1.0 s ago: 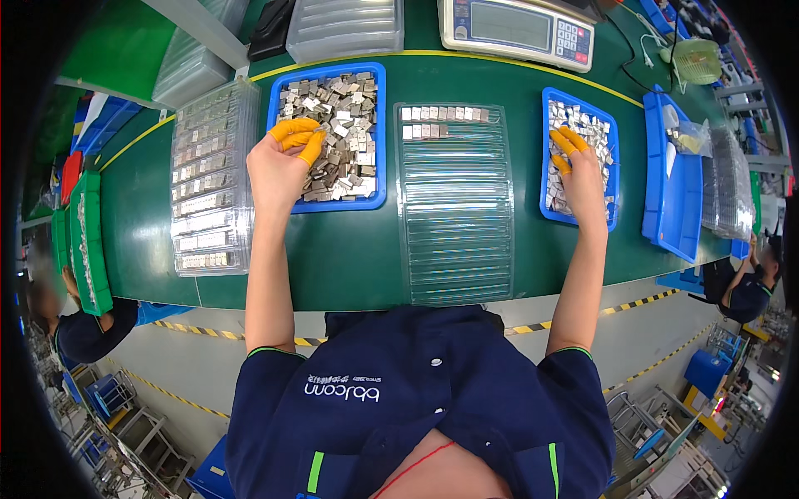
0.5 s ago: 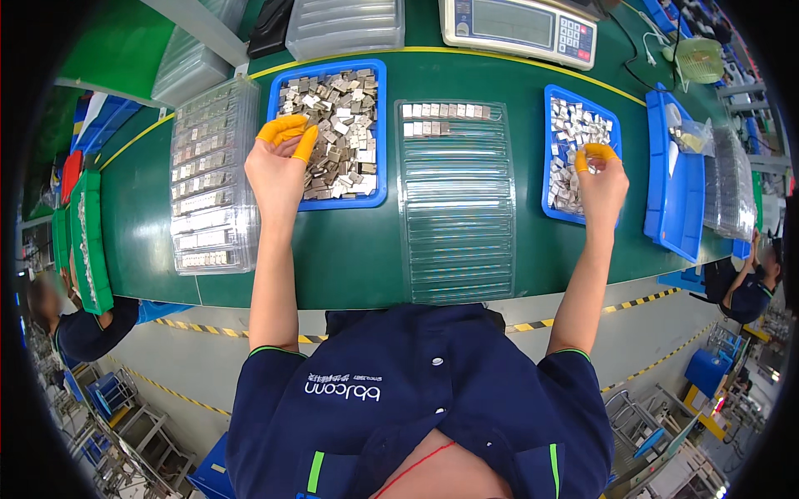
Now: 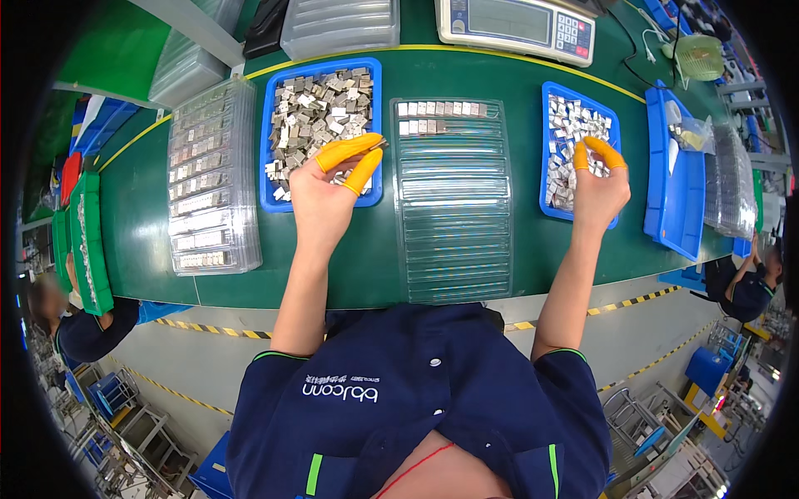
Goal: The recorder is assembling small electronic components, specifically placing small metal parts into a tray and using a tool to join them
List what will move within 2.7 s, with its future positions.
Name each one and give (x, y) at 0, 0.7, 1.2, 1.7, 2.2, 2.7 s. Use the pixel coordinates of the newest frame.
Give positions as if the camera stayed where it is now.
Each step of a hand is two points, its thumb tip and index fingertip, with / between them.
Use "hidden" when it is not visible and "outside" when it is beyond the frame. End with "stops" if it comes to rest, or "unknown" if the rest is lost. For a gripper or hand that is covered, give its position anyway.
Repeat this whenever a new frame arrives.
small metal connector shell: (378, 145) (421, 170) (424, 179) (437, 214) (446, 161) (453, 128)
small white plastic connector insert: (583, 140) (436, 170) (434, 179) (443, 214) hidden hidden
left hand: (376, 161)/(372, 138) (411, 183)/(412, 163) (412, 189)/(413, 171) (420, 213)/(423, 195) (410, 181)/(409, 158) (333, 162)/(330, 145)
right hand: (580, 147)/(590, 142) (451, 176)/(451, 155) (442, 189)/(443, 170) (443, 215)/(435, 199) (458, 167)/(458, 153) (493, 125)/(495, 114)

